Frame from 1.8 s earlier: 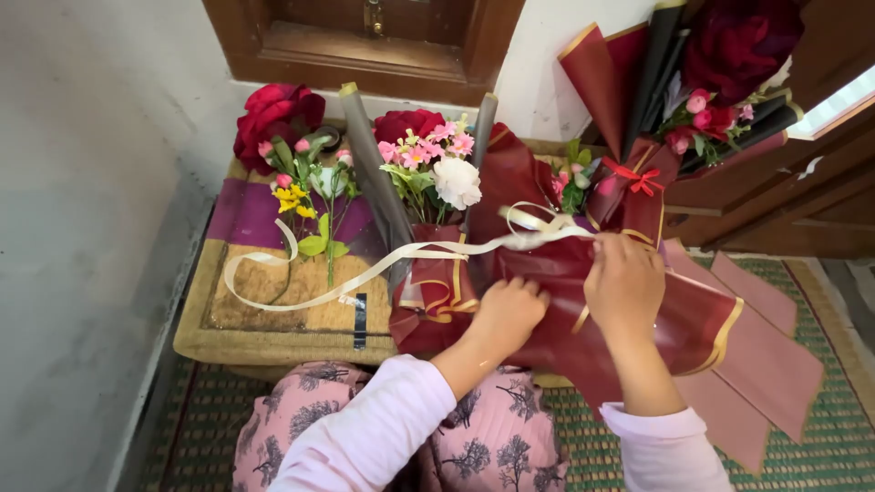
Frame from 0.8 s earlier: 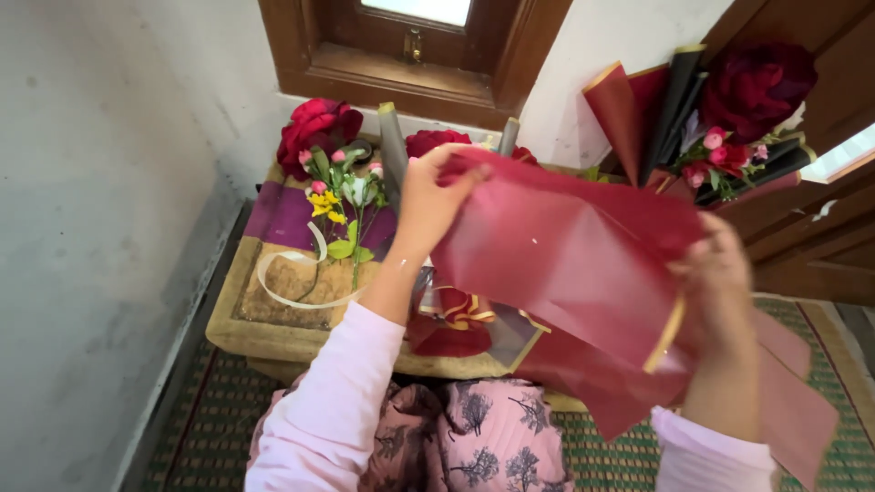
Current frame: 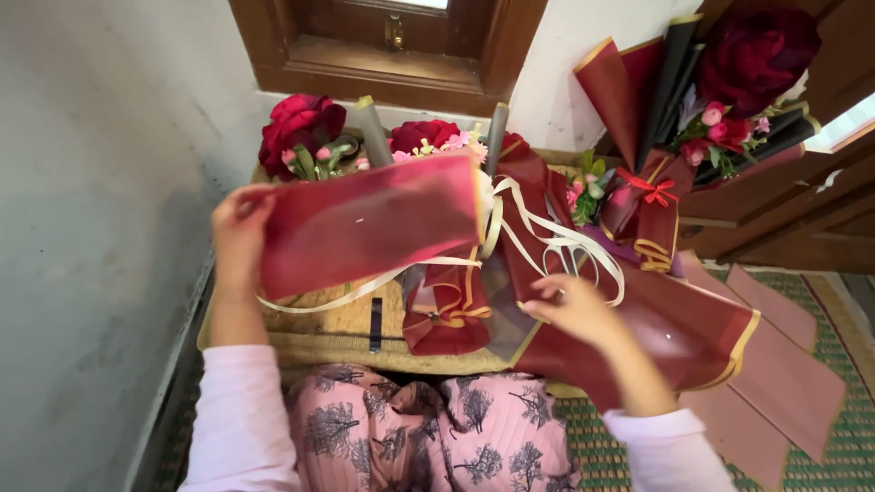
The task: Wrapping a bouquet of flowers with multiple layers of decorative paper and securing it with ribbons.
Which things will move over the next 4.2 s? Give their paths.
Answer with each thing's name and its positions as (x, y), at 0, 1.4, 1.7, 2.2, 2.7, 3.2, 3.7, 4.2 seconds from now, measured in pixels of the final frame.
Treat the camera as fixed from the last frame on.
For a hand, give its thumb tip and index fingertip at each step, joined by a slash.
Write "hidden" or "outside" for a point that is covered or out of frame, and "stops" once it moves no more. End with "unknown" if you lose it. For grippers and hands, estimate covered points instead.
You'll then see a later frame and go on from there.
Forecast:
folded maroon gold-edged wrapping sheet: (369, 224) (288, 290) (253, 292) stops
maroon gold-edged wrapping sheet: (528, 198) (537, 242) (521, 286) (488, 193) (471, 229) (460, 240) (436, 299) (437, 259)
left hand: (272, 198)/(271, 189) (423, 222)/(434, 227) (473, 316)/(493, 203) (449, 165)/(452, 167) (407, 182)/(393, 204) (394, 198)/(392, 185) (458, 228)/(464, 226) (358, 223)/(350, 202)
right hand: (529, 309)/(536, 290) (624, 245)/(601, 238) (601, 234)/(586, 233) (650, 201)/(571, 161) (525, 233)/(522, 207) (519, 240)/(518, 213) (506, 234)/(528, 199) (526, 261)/(539, 232)

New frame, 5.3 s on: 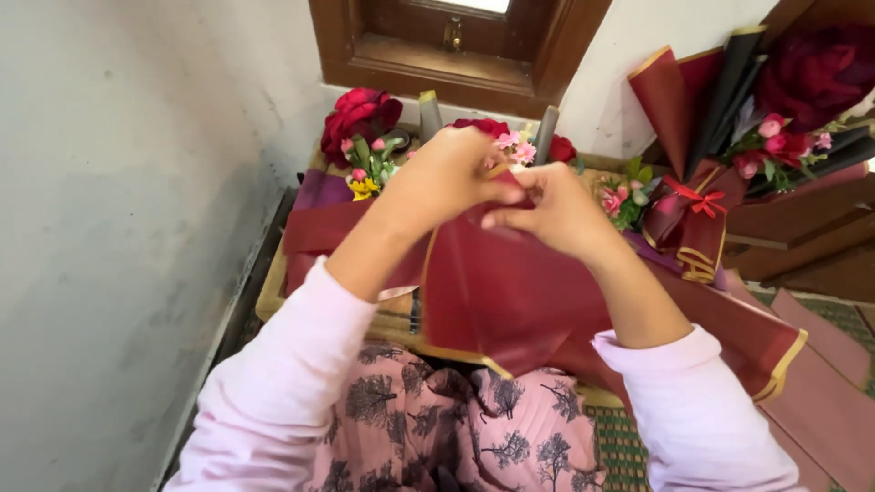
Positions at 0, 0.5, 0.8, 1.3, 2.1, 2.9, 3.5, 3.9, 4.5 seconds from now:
maroon gold-edged wrapping sheet: (513, 287) (470, 270) (485, 272) (497, 287) (509, 313) (499, 305) (471, 234) (470, 191) (451, 215)
left hand: (514, 201)/(507, 173) (435, 181)/(428, 168) (452, 189)/(445, 180) (492, 213)/(499, 208) (478, 231)/(475, 214) (454, 215)/(450, 209) (400, 192)/(395, 206) (374, 189)/(372, 207) (367, 195)/(375, 206)
right hand: (491, 233)/(489, 213) (540, 247)/(539, 234) (537, 241)/(534, 233) (508, 230)/(504, 219) (510, 253)/(514, 200) (510, 257)/(528, 231) (529, 273)/(542, 227) (465, 285)/(484, 245) (462, 293)/(468, 294)

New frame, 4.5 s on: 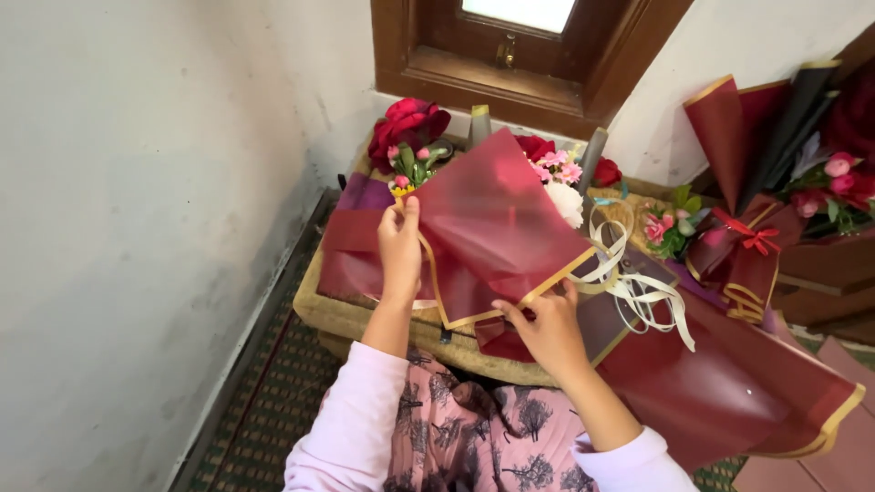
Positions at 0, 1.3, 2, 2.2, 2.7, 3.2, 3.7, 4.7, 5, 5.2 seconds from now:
maroon gold-edged wrapping sheet: (495, 225) (497, 259) (507, 307) (508, 309) (504, 316) (488, 320) (486, 322) (500, 328) (498, 335) (498, 347)
left hand: (414, 199)/(419, 209) (418, 215)/(430, 228) (482, 243)/(464, 224) (469, 241)/(459, 217) (484, 275)/(461, 233) (479, 255)/(467, 235) (491, 265)/(483, 243) (512, 261)/(505, 258) (515, 280)/(503, 274) (512, 288)/(502, 289)
right hand: (499, 304)/(504, 305) (522, 343)/(519, 351) (545, 258)/(565, 248) (528, 277)/(563, 250) (530, 299)/(539, 268) (498, 278)/(496, 277) (499, 270)/(492, 290) (533, 270)/(545, 251) (536, 289)/(542, 275) (533, 302)/(546, 282)

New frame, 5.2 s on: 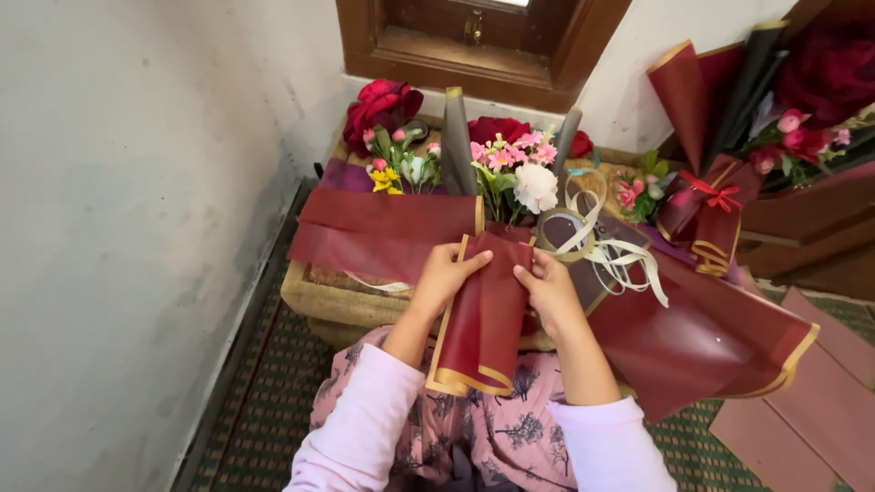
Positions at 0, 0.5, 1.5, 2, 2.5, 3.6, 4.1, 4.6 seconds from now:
maroon gold-edged wrapping sheet: (483, 314) (496, 326) (504, 330) (499, 338) (498, 329) (492, 316) (492, 302) (478, 292)
bouquet with pink, white and red flowers: (509, 194) (509, 194) (509, 194) (509, 194) (509, 194) (509, 194) (509, 194) (513, 168)
left hand: (493, 257)/(484, 259) (498, 267)/(490, 268) (502, 270)/(507, 267) (492, 277)/(503, 268) (492, 272)/(502, 257) (500, 279)/(495, 251) (493, 259)/(493, 235) (479, 241)/(483, 222)
right hand: (514, 269)/(526, 249) (523, 267)/(538, 260) (521, 268)/(536, 259) (518, 276)/(525, 268) (522, 280)/(523, 259) (516, 286)/(522, 252) (521, 264)/(518, 239) (510, 253)/(505, 229)

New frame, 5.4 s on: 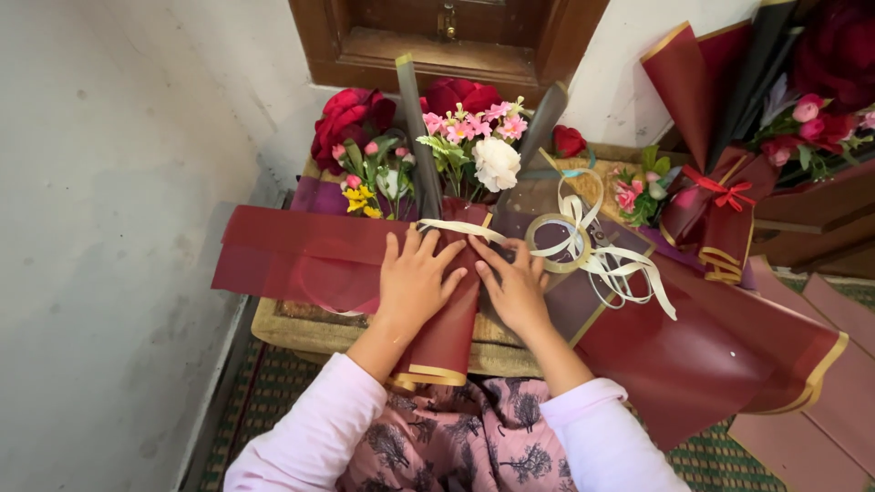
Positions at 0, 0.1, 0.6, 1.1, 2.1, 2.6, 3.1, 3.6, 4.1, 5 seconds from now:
maroon gold-edged wrapping sheet: (446, 317) (445, 318) (442, 329) (447, 329) (451, 325) (454, 319) (462, 326) (455, 309) (502, 330) (614, 232)
left hand: (462, 271)/(458, 243) (461, 272)/(458, 244) (458, 278)/(472, 242) (466, 286)/(476, 238) (475, 282)/(474, 237) (471, 271)/(467, 235) (486, 280)/(483, 243) (416, 231)/(404, 256) (433, 268)/(424, 296) (460, 262)/(447, 273)
right hand: (479, 263)/(471, 240) (477, 268)/(479, 244) (485, 261)/(483, 247) (480, 237)/(484, 235) (482, 234)/(488, 236) (481, 233)/(488, 235) (490, 235)/(494, 236) (493, 246)/(503, 275) (523, 272)/(528, 279) (500, 260)/(496, 275)

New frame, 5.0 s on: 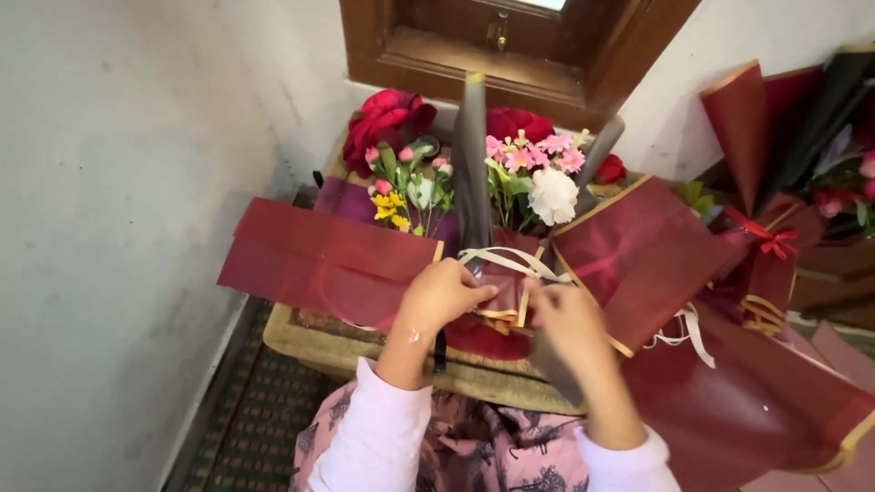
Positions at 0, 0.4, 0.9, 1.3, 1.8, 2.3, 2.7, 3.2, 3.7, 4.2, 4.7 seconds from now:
bouquet with pink, white and red flowers: (517, 221) (508, 220) (505, 221) (500, 222) (507, 224) (515, 225) (533, 233) (530, 236) (543, 238) stops
cream ribbon: (517, 260) (517, 260) (517, 260) (517, 260) (517, 260) (502, 266) (526, 269) (530, 272) (548, 272) (556, 271) (559, 270)
left hand: (494, 293)/(477, 302) (461, 273)/(456, 285) (440, 260)/(435, 268) (435, 258)/(432, 269) (457, 250)/(436, 271) (485, 292)/(453, 278) (499, 298)/(494, 296) (504, 307)/(503, 292) (524, 312)/(523, 293) (521, 297)/(523, 293) (532, 296)/(524, 293)
right hand: (534, 295)/(527, 309) (515, 291)/(517, 303) (514, 297)/(518, 309) (504, 300)/(514, 310) (513, 283)/(515, 304) (530, 286)/(547, 281) (517, 323)/(527, 303) (524, 309)/(525, 303) (527, 308)/(524, 296) (522, 309)/(521, 297) (502, 326)/(499, 321)

